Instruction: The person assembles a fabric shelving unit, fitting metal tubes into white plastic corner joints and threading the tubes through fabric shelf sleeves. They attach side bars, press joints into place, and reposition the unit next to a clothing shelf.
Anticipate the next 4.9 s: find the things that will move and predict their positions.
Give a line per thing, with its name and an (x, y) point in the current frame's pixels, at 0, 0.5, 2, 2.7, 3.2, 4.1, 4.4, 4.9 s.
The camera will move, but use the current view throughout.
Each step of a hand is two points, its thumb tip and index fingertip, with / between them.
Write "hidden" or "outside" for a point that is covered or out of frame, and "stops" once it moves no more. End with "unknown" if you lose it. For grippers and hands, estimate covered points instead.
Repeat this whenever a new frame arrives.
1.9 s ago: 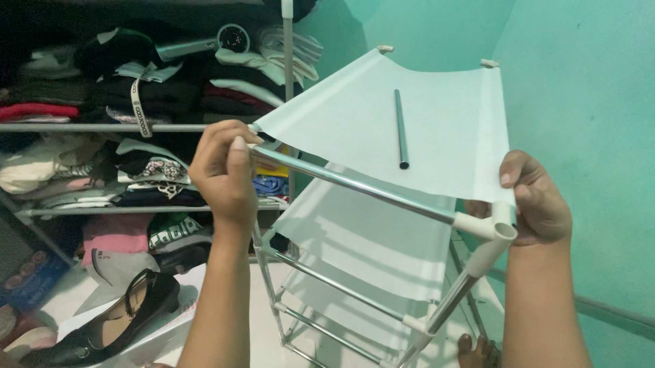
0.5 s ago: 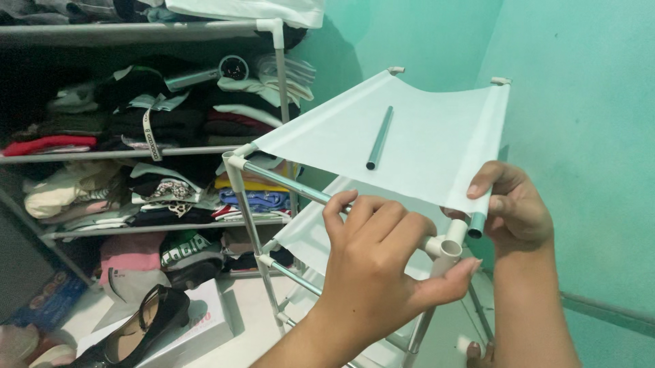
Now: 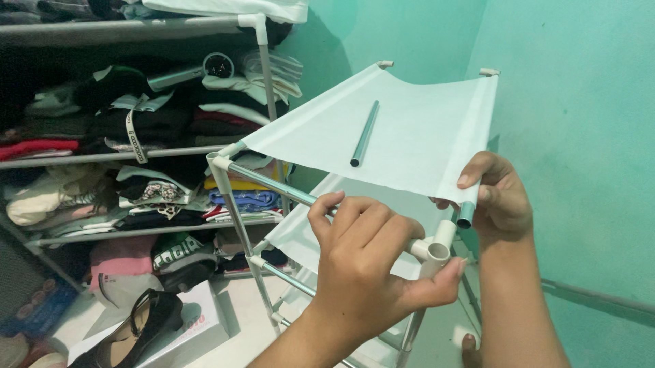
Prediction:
left hand: (454, 265)/(413, 245) (460, 262)/(414, 245) (447, 253)/(410, 229) (434, 256)/(392, 240) (394, 184)/(401, 162) (430, 204)/(410, 144) (477, 201)/(413, 130) (488, 202)/(421, 122)
right hand: (482, 196)/(469, 193) (477, 198)/(467, 192) (460, 200)/(450, 192) (494, 128)/(491, 117) (487, 127)/(449, 125) (476, 130)/(449, 135) (478, 130)/(457, 137) (473, 128)/(461, 142)

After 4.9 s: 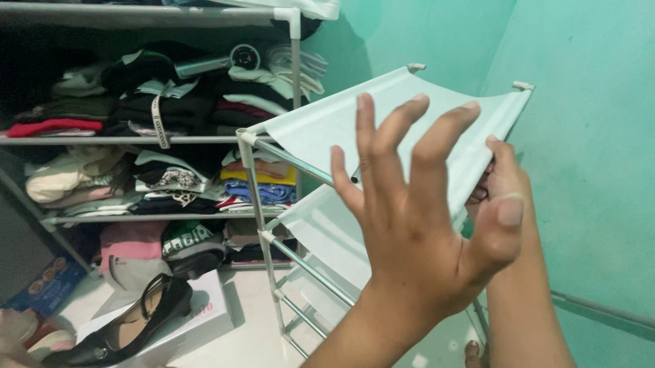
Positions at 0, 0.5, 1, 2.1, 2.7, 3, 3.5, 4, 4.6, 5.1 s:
white fabric shelving rack with metal frame: (374, 215) (372, 212) (371, 225) (387, 221) (384, 219) (380, 227) (380, 227) (380, 227) (388, 227) (376, 238)
short metal tube: (390, 128) (390, 128) (390, 128) (390, 128) (390, 128) (390, 128) (385, 146) (505, 55) (529, 124) (538, 154)
left hand: (519, 202)/(459, 124) (449, 196)/(409, 123) (210, 136)/(227, 117) (260, 109)/(228, 70) (243, 117)/(216, 80) (202, 118)/(210, 112) (267, 155)/(267, 195) (358, 196)/(343, 235) (318, 172)/(331, 171) (217, 143)/(239, 143)
right hand: (493, 136)/(480, 148) (496, 137)/(491, 162) (575, 133)/(566, 151) (320, 139)/(301, 136) (320, 137)/(296, 130) (381, 127)/(354, 136) (420, 148)/(405, 139) (506, 80)/(515, 69) (493, 119)/(490, 115) (489, 148)/(474, 154)

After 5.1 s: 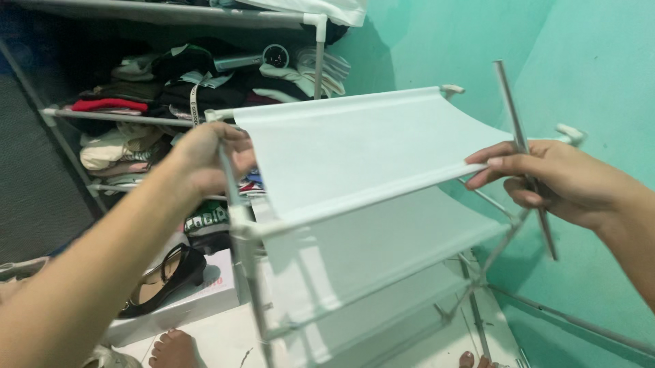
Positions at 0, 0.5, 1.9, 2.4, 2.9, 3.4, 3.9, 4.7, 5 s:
white fabric shelving rack with metal frame: (374, 230) (369, 235) (507, 236) (520, 223) (523, 224) (511, 216) (434, 213) (399, 213) (398, 212)
short metal tube: (525, 162) (610, 111) hidden hidden outside outside (467, 88) (546, 192) (478, 176)
left hand: (242, 131)/(262, 133) (174, 148)/(202, 169) outside/(301, 22) outside (362, 10)/(365, 23) (443, 127)/(429, 114) (408, 164)/(416, 154) (314, 163)/(336, 171) (310, 164)/(330, 180)
right hand: (494, 159)/(480, 163) (563, 124)/(572, 133) unknown

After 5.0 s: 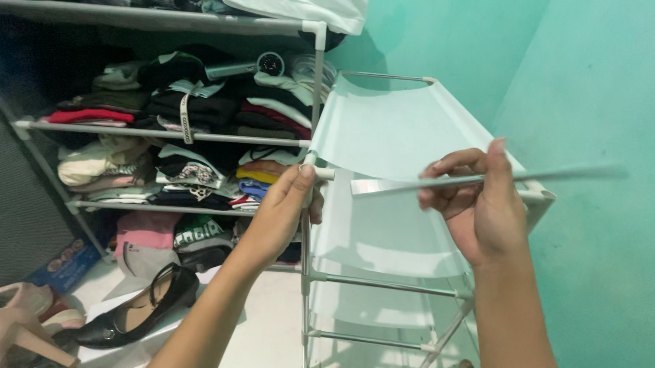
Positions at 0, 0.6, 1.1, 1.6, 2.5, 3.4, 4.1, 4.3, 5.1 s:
short metal tube: (486, 179) (457, 180) (459, 184) (460, 187) (450, 194) (438, 185) stops
left hand: (305, 169)/(324, 184) (314, 165)/(326, 164) (297, 170)/(324, 171) (296, 170)/(324, 172) (288, 166)/(317, 169) (285, 164)/(313, 170) (287, 160)/(315, 168) (283, 153)/(312, 154) (309, 146)/(293, 95)
right hand: (498, 146)/(448, 172) (436, 179)/(430, 171) (431, 186)/(430, 181) (434, 188)/(435, 187) (419, 191)/(420, 190) (394, 182)/(394, 176) (510, 222)/(487, 210) (614, 177)/(592, 169) (593, 153)/(541, 137)

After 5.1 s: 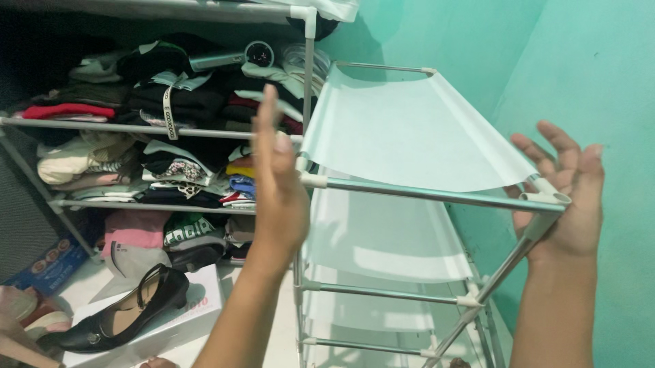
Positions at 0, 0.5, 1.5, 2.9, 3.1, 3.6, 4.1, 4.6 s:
white fabric shelving rack with metal frame: (394, 220) (381, 221) (378, 223) (367, 223) stops
short metal tube: (445, 196) (421, 195) (415, 199) (396, 209) (395, 206) (392, 199) (385, 198) (390, 201)
left hand: (293, 142)/(277, 85) (449, 212)/(454, 177) (470, 241)/(472, 193) (519, 255)/(501, 220) (515, 254)/(502, 217) (508, 237)/(503, 196) (457, 223)/(450, 208) (458, 224)/(450, 208)
right hand: (600, 147)/(544, 130) (563, 148)/(508, 153) (516, 160)/(501, 175) (505, 146)/(508, 179) (510, 146)/(512, 183) (543, 186)/(486, 201) (539, 199)/(492, 212) (535, 202)/(509, 222)

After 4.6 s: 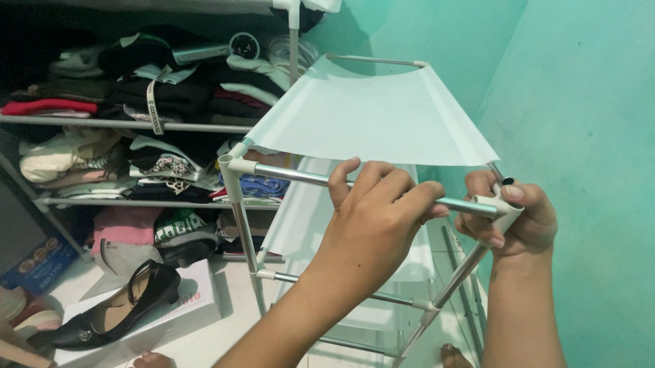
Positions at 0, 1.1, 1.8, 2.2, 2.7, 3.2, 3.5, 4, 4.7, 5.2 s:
short metal tube: (375, 190) (363, 183) (363, 185) (352, 181) (358, 184) (363, 186) (368, 184) (367, 179) (382, 183) (382, 183)
left hand: (440, 211)/(432, 196) (430, 202)/(429, 190) (389, 199)/(381, 185) (388, 193)/(381, 182) (316, 161)/(315, 135) (197, 125)/(251, 100) (199, 126)/(261, 102) (215, 128)/(260, 98) (211, 131)/(272, 105) (220, 127)/(278, 104)
right hand: (517, 189)/(492, 209) (524, 186)/(508, 213) (548, 212)/(494, 225) (529, 201)/(482, 219) (532, 202)/(468, 220) (564, 217)/(458, 201) (558, 213)/(462, 202) (543, 201)/(468, 197) (628, 165)/(618, 197) (625, 173)/(609, 209)

